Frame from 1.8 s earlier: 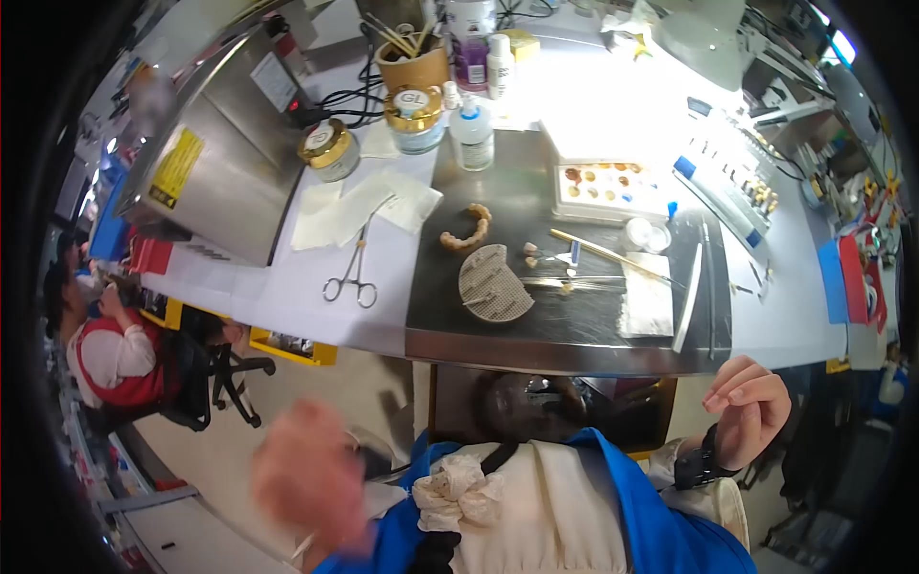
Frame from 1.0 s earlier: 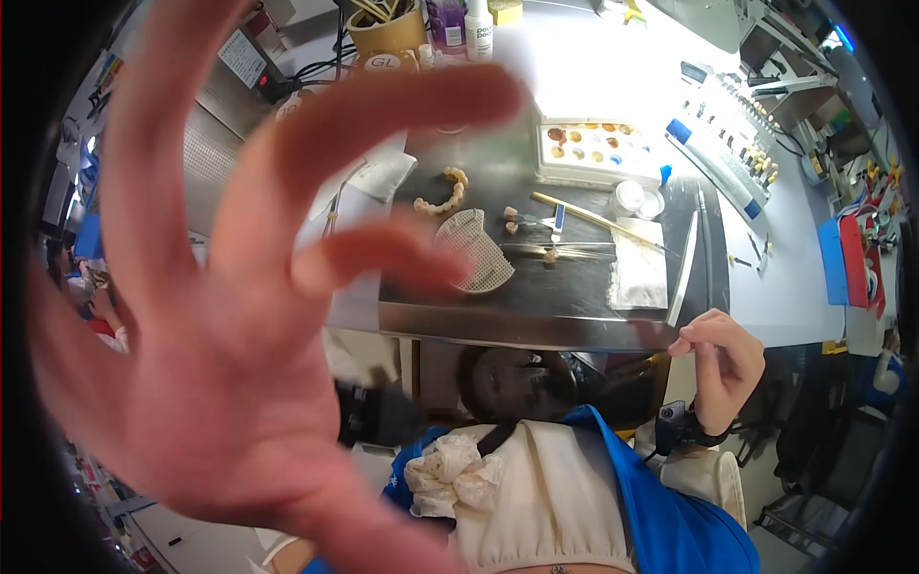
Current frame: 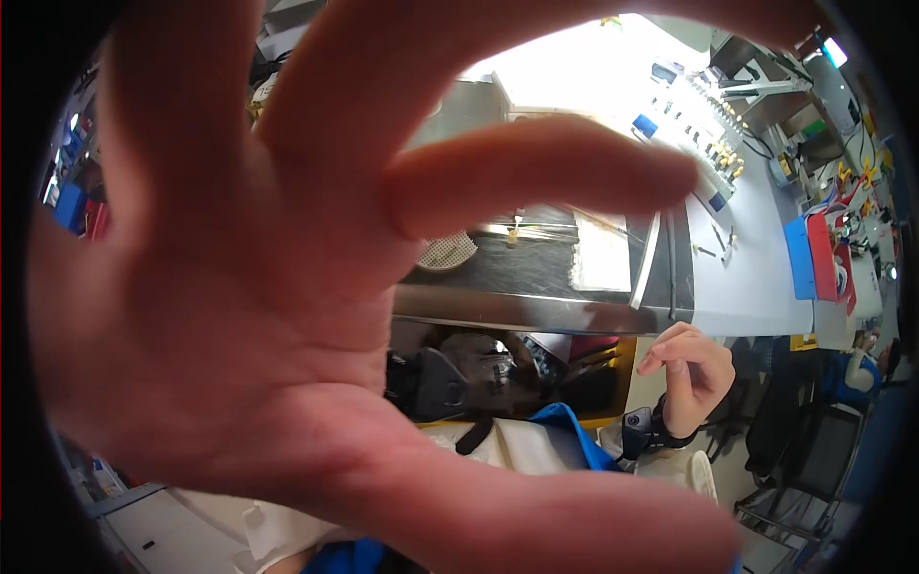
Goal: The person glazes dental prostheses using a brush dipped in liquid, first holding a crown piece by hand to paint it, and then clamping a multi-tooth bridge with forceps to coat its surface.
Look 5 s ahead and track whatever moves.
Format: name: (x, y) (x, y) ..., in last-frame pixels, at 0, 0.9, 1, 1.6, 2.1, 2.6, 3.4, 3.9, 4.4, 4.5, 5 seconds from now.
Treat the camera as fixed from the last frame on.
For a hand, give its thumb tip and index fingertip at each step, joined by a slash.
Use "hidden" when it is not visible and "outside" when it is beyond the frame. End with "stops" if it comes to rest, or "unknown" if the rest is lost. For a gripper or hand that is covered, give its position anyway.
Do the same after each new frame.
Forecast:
thin wooden-handled paintbrush: (576, 207) (576, 207) (576, 207) (576, 207) (580, 210) (746, 152) (682, 149) (683, 166) stops
short three-tooth dental bridge: hidden (427, 146) (438, 143) (462, 129) (565, 326) (594, 277) (608, 252) stops
left hand: (393, 488)/(231, 141) (407, 156)/(417, 142) (420, 157)/(427, 143) (416, 140)/(428, 128) (537, 329)/(546, 318) (569, 285)/(572, 270) (581, 275)/(586, 257) (582, 278)/(587, 257) (581, 282)/(584, 260) stops
right hand: (670, 348)/(659, 352) (657, 234)/(653, 222) (657, 236)/(653, 224) (659, 236)/(658, 227) (634, 236)/(639, 233) (709, 174)/(709, 170) (667, 134)/(661, 153) (669, 158)/(660, 159) (659, 160)/(659, 165) stops

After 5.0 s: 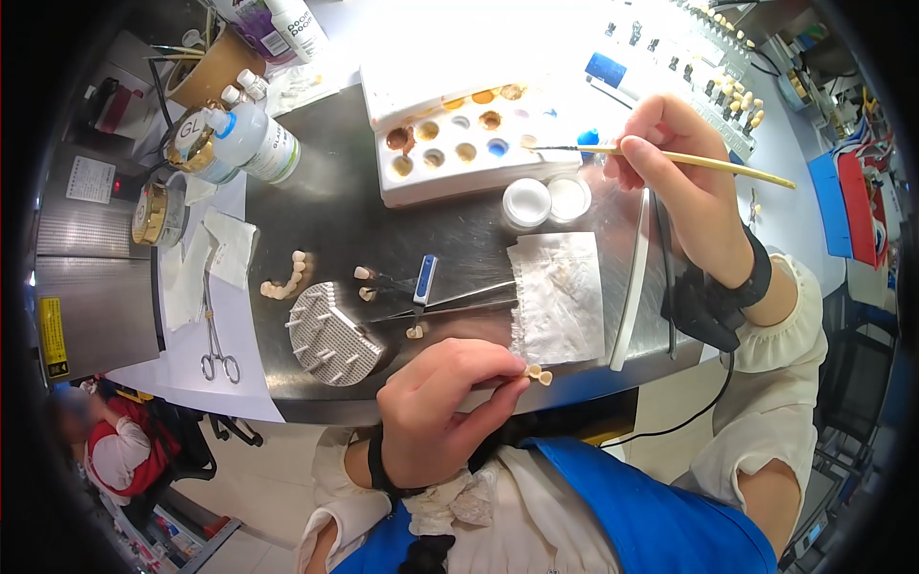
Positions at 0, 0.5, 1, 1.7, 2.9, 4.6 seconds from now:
thin wooden-handled paintbrush: (665, 155) (656, 190) (665, 182) (662, 208) (668, 149) (667, 206)
left hand: (515, 381)/(512, 361) (516, 379)/(516, 362) (532, 382)/(537, 353) (534, 378)/(542, 349) (531, 382)/(534, 363) unknown
right hand: (631, 142)/(629, 152) (618, 187)/(638, 212) (630, 169)/(644, 198) (640, 220)/(644, 224) (644, 136)/(654, 157) (632, 206)/(652, 214)

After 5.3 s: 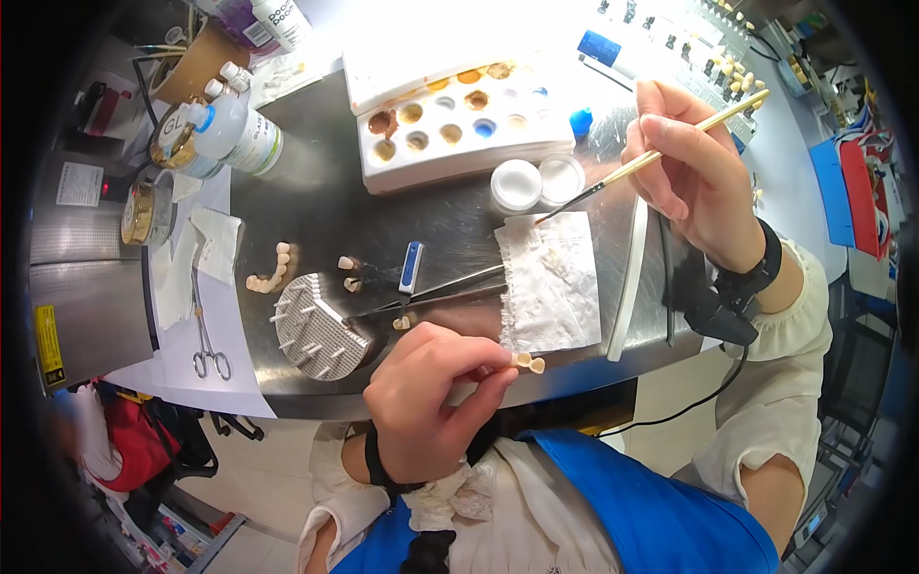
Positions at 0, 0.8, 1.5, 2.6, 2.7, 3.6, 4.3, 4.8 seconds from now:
thin wooden-handled paintbrush: (655, 154) (663, 138) (672, 267) (672, 307) (671, 303) (684, 207) (689, 233) (673, 307)
short three-tooth dental bridge: (526, 362) (511, 342) (514, 338) (520, 339) stops
left hand: (509, 369)/(504, 348) (489, 347)/(486, 326) (492, 345)/(487, 322) (487, 350)/(485, 333) (486, 350)/(486, 335) (492, 350)/(490, 338) (496, 352)/(495, 335) (500, 356)/(497, 337)
right hand: (651, 118)/(662, 143) (639, 149)/(619, 142) (721, 249)/(659, 249) (634, 327)/(658, 305) (634, 324)/(655, 303) (642, 198)/(657, 203) (650, 234)/(659, 219) (626, 322)/(652, 306)

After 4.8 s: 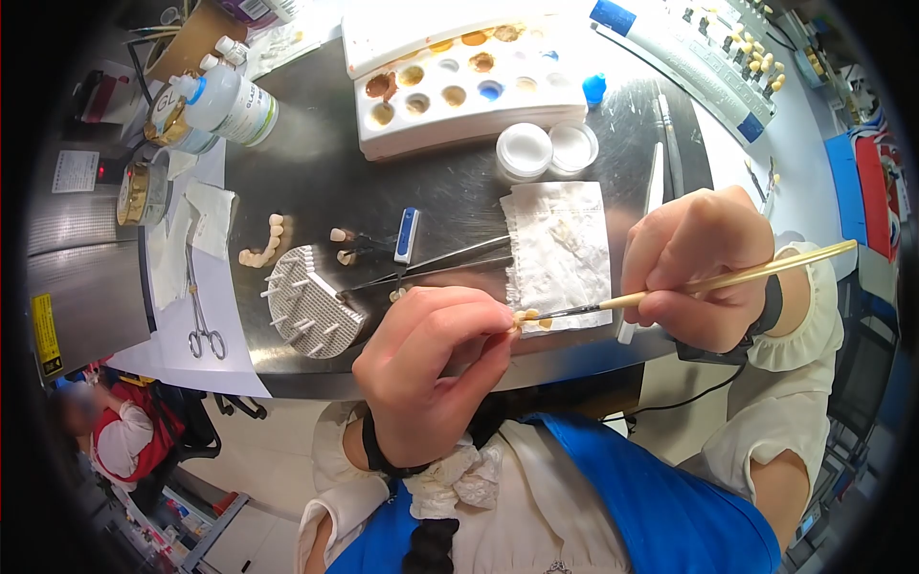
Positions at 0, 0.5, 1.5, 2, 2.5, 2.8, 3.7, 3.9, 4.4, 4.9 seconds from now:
thin wooden-handled paintbrush: (695, 287) (694, 288) (699, 294) (707, 188) (692, 180) (692, 178) (698, 287) (698, 286) (699, 291) (696, 246)
right hand: (643, 301)/(673, 285) (639, 301)/(667, 288) (642, 302)/(673, 294) (670, 181)/(690, 180) (635, 172)/(667, 173) (631, 170)/(665, 172) (645, 300)/(674, 288) (640, 297)/(673, 289) (641, 299)/(672, 293) (692, 244)/(710, 234)

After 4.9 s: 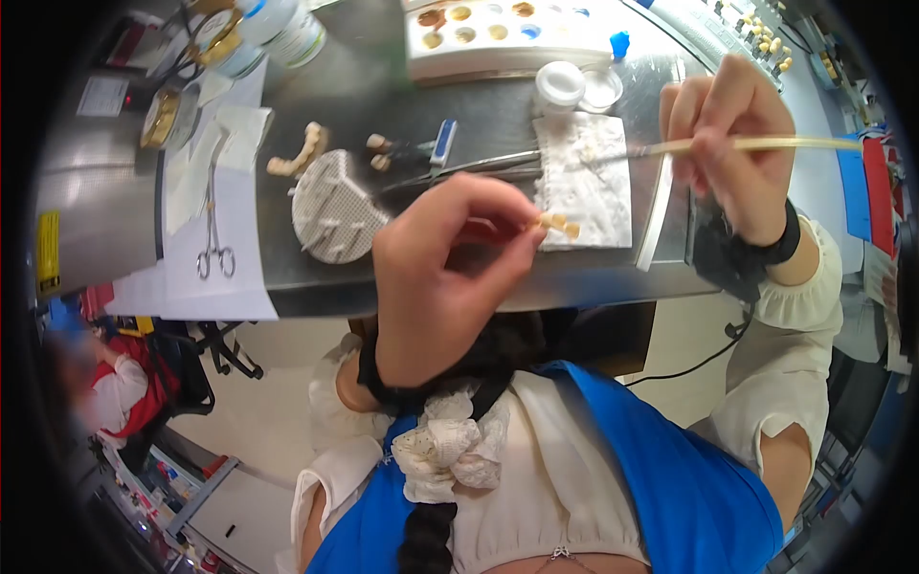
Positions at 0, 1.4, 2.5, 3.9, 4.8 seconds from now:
thin wooden-handled paintbrush: (711, 143) (713, 84) (713, 178) (717, 203) (721, 214)
short three-tooth dental bridge: (559, 222) (562, 239) stops
left hand: (531, 231)/(523, 213) (536, 249)/(535, 221) stops
right hand: (708, 133)/(722, 141) (660, 64)/(680, 85) (676, 178)/(707, 167) (663, 205)/(695, 199) (662, 218)/(698, 212)

